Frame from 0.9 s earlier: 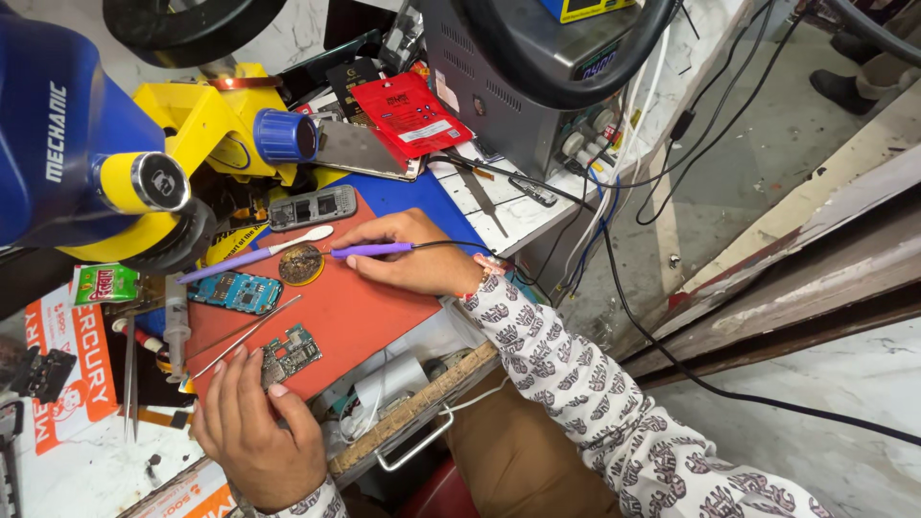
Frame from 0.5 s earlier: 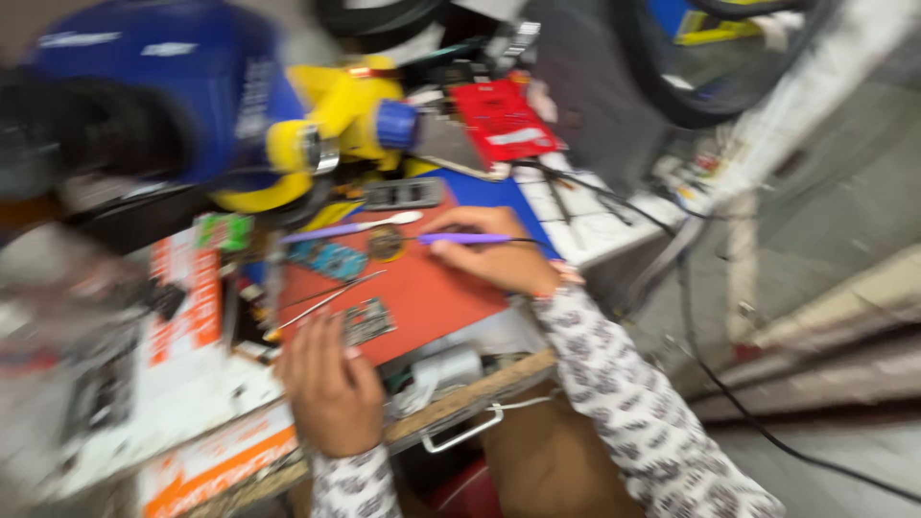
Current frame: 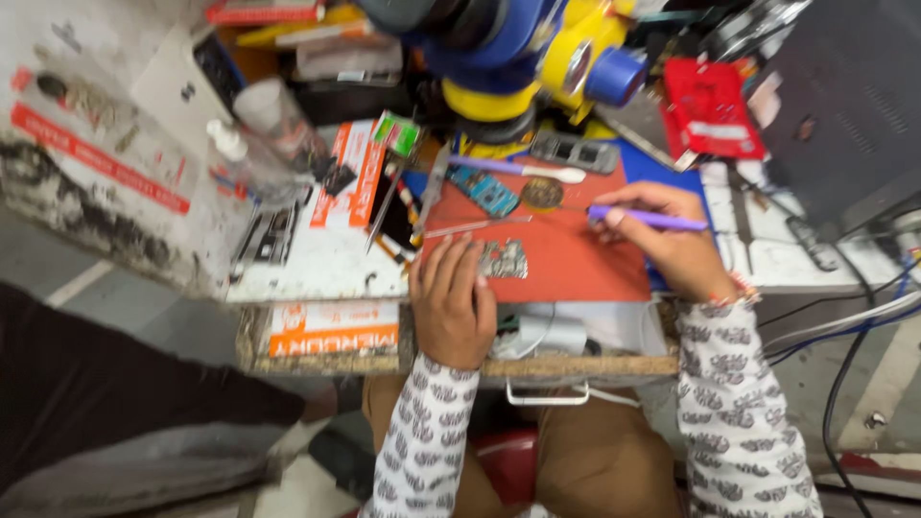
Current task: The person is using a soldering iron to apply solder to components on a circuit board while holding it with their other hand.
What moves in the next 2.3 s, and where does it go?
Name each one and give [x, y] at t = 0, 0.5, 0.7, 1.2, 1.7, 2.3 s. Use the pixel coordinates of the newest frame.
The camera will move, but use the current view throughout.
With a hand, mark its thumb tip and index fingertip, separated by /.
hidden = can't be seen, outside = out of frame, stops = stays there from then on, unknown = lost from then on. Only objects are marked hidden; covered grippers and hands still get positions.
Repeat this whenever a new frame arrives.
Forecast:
purple-handled soldering iron: [633, 216] [613, 231] [612, 239] stops
right hand: [611, 214]/[601, 207] [595, 236]/[588, 229] [595, 245]/[589, 238] stops

